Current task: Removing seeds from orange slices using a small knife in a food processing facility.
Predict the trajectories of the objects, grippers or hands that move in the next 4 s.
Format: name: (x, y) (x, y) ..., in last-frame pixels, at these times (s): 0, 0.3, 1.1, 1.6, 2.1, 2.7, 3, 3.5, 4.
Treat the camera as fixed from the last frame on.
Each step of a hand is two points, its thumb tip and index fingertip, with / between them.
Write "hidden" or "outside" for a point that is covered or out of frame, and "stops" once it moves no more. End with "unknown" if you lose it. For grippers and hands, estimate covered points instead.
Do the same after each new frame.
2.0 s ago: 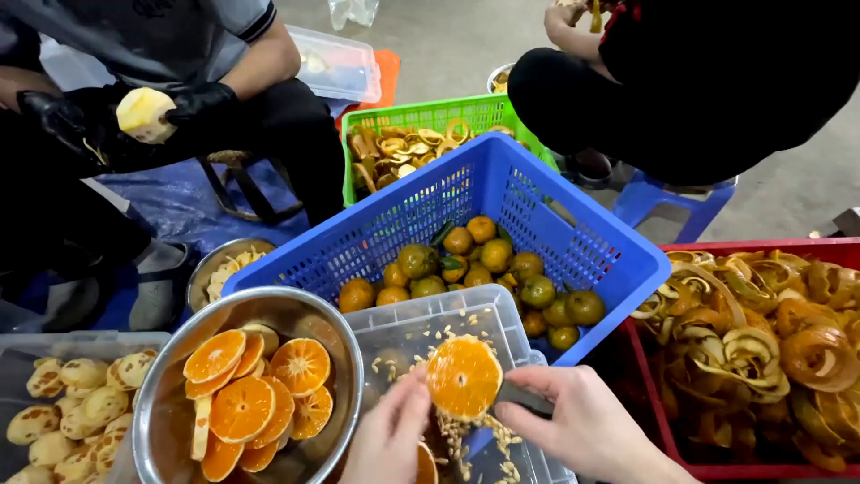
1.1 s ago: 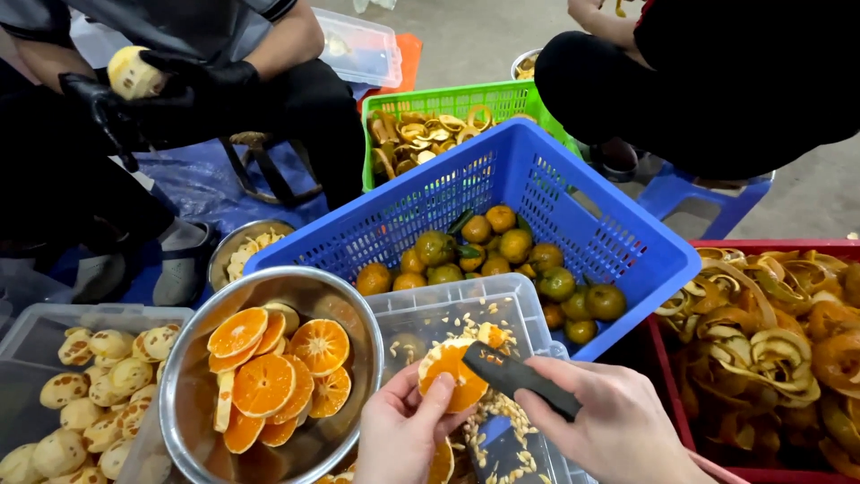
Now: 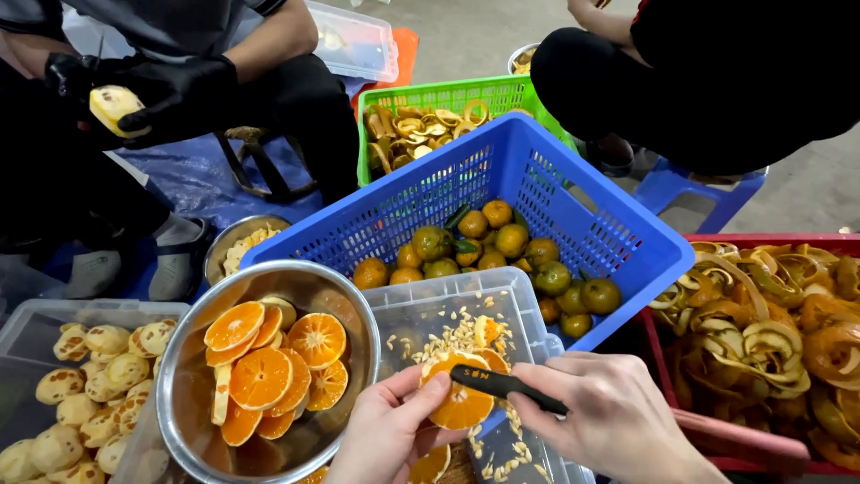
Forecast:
knife with black blade and pink handle: (516, 389) (509, 412) (531, 374) (533, 373) (532, 372) (545, 357) (539, 359) (523, 397) (464, 477)
peeled orange slice: (458, 390) (454, 381) (461, 379) (460, 385) (468, 387) (266, 380) stops
peeled orange slice: (429, 461) (429, 461) (429, 461) (429, 461) (429, 461) (429, 461) (429, 461) (439, 455) (435, 398)
left hand: (449, 376)/(463, 371) (448, 373)/(457, 373) (457, 392)/(441, 347) (449, 384)/(449, 352) (460, 405)/(457, 355) (219, 370)/(224, 336) (348, 396)/(362, 368) outside/(440, 411) (415, 407)/(421, 392)
right hand: (517, 391)/(517, 379) (516, 416)/(518, 406) (531, 384)/(527, 381) (530, 383)/(524, 382) (531, 386)/(523, 385) (545, 376)/(546, 354) (537, 378)/(545, 351) (523, 410)/(524, 403) outside/(472, 469)

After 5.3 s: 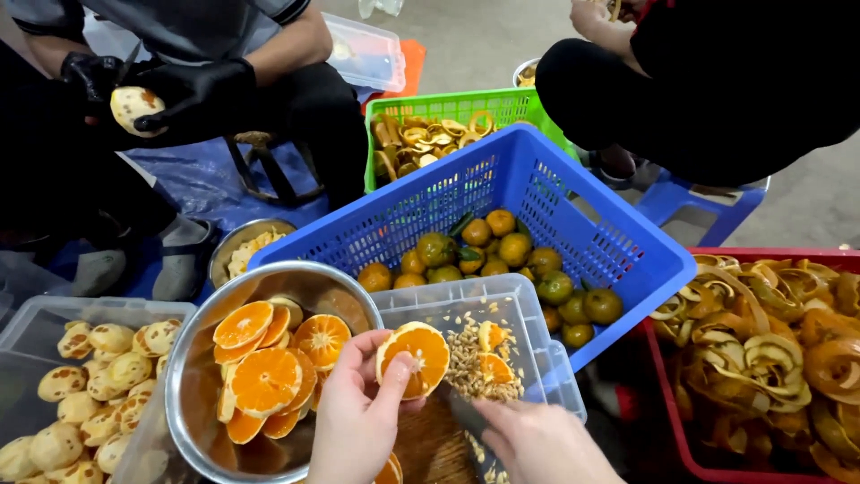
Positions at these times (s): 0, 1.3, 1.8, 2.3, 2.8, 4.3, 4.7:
knife with black blade and pink handle: (470, 417) (518, 373) (512, 377) (523, 373) (519, 374) (517, 377) (515, 380)
peeled orange slice: (413, 360) (449, 371) (448, 370) (452, 371) (450, 373) (455, 372) (452, 381)
left hand: (405, 359)/(396, 340) (451, 375)/(436, 333) (448, 373)/(440, 332) (445, 376)/(438, 335) (449, 375)/(448, 352) (451, 384)/(448, 352) (449, 378)/(448, 343)
right hand: (487, 434)/(473, 410) (520, 380)/(527, 363) (514, 384)/(524, 375) (526, 377)/(532, 374) (522, 378)/(526, 370) (517, 384)/(520, 373) (517, 385)/(524, 374)

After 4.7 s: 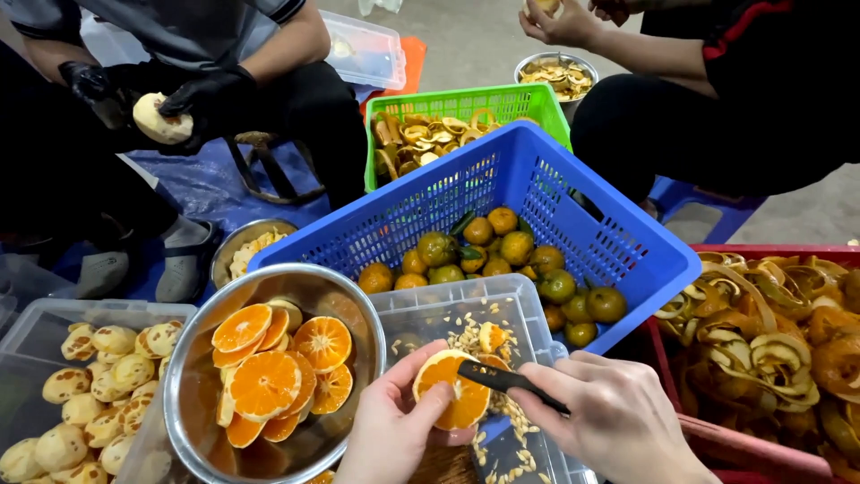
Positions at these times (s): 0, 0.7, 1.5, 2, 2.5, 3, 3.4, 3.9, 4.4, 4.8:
knife with black blade and pink handle: (516, 384) (503, 397) (523, 380) (518, 378) (521, 377) (520, 387) (500, 414) (527, 368) (530, 366) (520, 382)
peeled orange slice: (451, 389) (449, 385) (446, 376) (447, 373) (450, 374) (449, 371) (441, 370) (436, 369) stops
left hand: (450, 382)/(448, 347) (447, 383)/(447, 348) (451, 387)/(439, 351) (449, 386)/(439, 359) (452, 386)/(440, 358) (449, 383)/(437, 354) (441, 379)/(429, 350) (439, 371)/(430, 351) (437, 369)/(437, 351) (441, 373)/(424, 344)
right hand: (519, 390)/(526, 379) (511, 407)/(524, 402) (521, 383)/(525, 381) (526, 381)/(535, 381) (530, 383)/(541, 381) (525, 397)/(536, 392) (509, 415)/(520, 417) (526, 372)/(538, 374) (531, 380)/(547, 377) (516, 390)/(534, 397)

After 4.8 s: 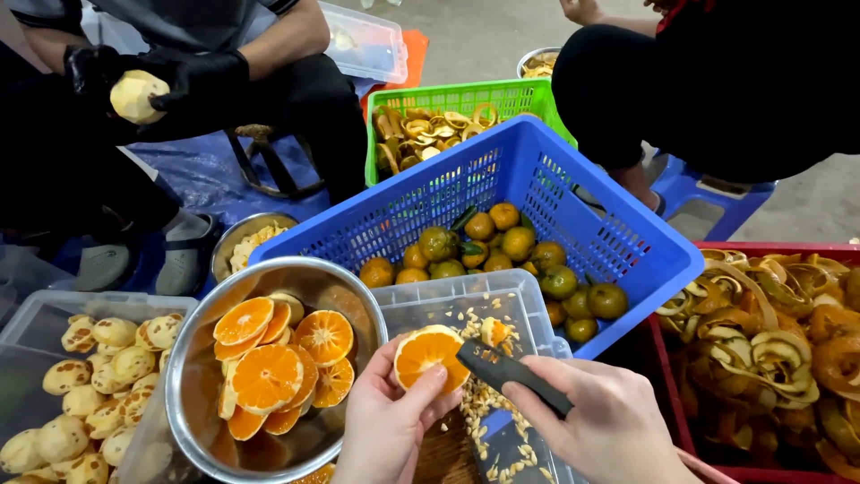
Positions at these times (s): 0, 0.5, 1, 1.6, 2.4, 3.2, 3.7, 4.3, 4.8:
knife with black blade and pink handle: (519, 376) (511, 376) (505, 373) (520, 373) (503, 386) (507, 391) (511, 402) (517, 404) (531, 374)
peeled orange slice: (431, 360) (440, 362) (443, 360) (446, 366) (452, 377) (452, 384) (455, 380) (452, 374) (457, 381)
left hand: (440, 367)/(423, 338) (450, 370)/(448, 351) (451, 368)/(449, 352) (446, 371)/(452, 360) (457, 379)/(459, 369) (457, 390)/(463, 391) (451, 383)/(467, 386) (445, 373)/(462, 373) (462, 395)/(445, 344)
right hand: (515, 384)/(533, 391) (509, 385)/(526, 391) (508, 383)/(529, 387) (522, 369)/(541, 393) (519, 394)/(528, 391) (523, 394)/(539, 399) (526, 401)/(536, 403) (525, 406)/(531, 407) (532, 381)/(537, 382)

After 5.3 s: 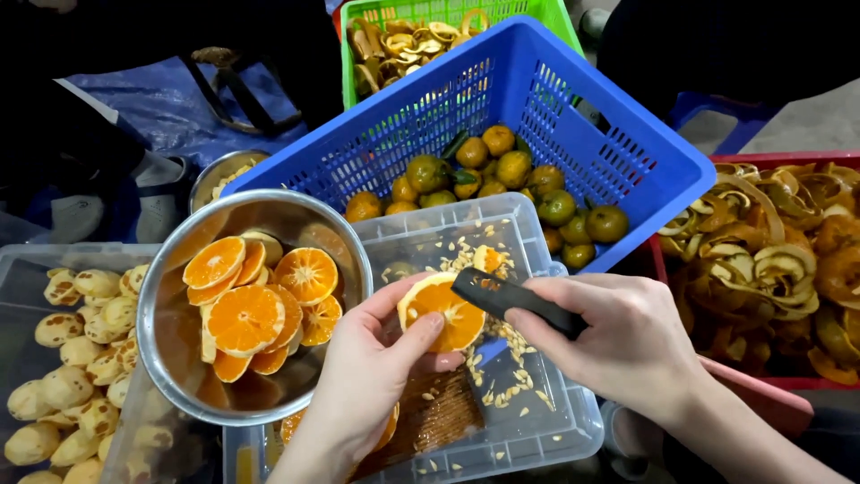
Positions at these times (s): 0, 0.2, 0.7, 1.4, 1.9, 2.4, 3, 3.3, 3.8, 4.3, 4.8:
knife with black blade and pink handle: (519, 302) (521, 298) (528, 292) (527, 295) (506, 310) (509, 309) (521, 307) (522, 305) (516, 310) (503, 335) (514, 317)
left hand: (439, 315)/(439, 276) (435, 310)/(437, 283) (438, 312)/(440, 278) (434, 313)/(438, 284) (440, 319)/(450, 294) (443, 320)/(453, 292) (444, 324)/(446, 294) (434, 314)/(448, 298) (437, 310)/(450, 299) (434, 311)/(450, 311) (441, 318)/(455, 311)
right hand: (520, 310)/(522, 308) (523, 303)/(529, 312) (524, 301)/(536, 288) (524, 304)/(533, 297) (513, 311)/(519, 312) (514, 309)/(525, 314) (526, 306)/(531, 313) (529, 302)/(535, 313) (526, 313)/(531, 314) (515, 339)/(528, 337) (524, 317)/(532, 320)

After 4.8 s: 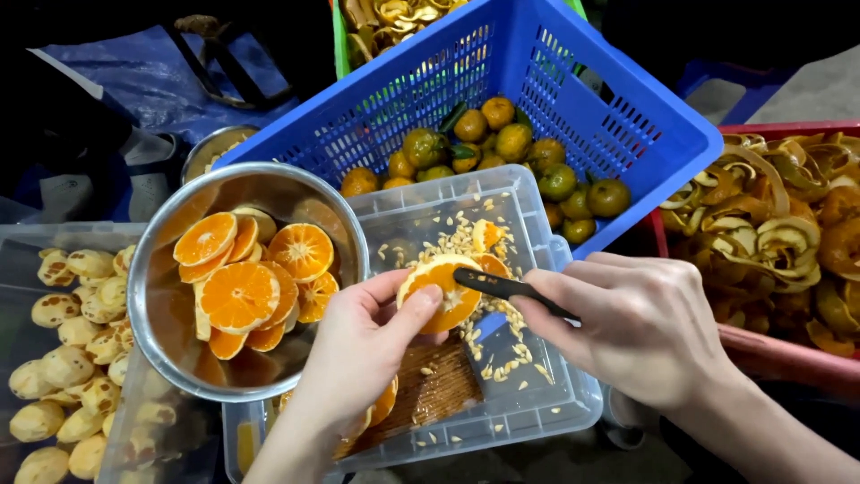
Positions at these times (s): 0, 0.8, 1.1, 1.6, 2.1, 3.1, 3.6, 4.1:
knife with black blade and pink handle: (513, 290) (505, 330) (527, 290) (512, 289) (511, 309) (528, 300) (527, 258) (512, 278)
peeled orange slice: (439, 292) (441, 310) (440, 302) (438, 292) (446, 323) (453, 272) (424, 275) (430, 280)
left hand: (438, 293)/(453, 286) (435, 303)/(453, 314) (444, 308)/(454, 290) (440, 293)/(442, 292) (435, 300)/(457, 315) (428, 313)/(446, 308) (425, 289)/(429, 260) (428, 286)/(424, 251)
right hand: (523, 291)/(532, 294) (515, 333)/(523, 331) (529, 293)/(531, 291) (519, 297)/(533, 291) (513, 312)/(524, 299) (492, 309)/(493, 322) (528, 268)/(540, 280) (518, 281)/(516, 280)

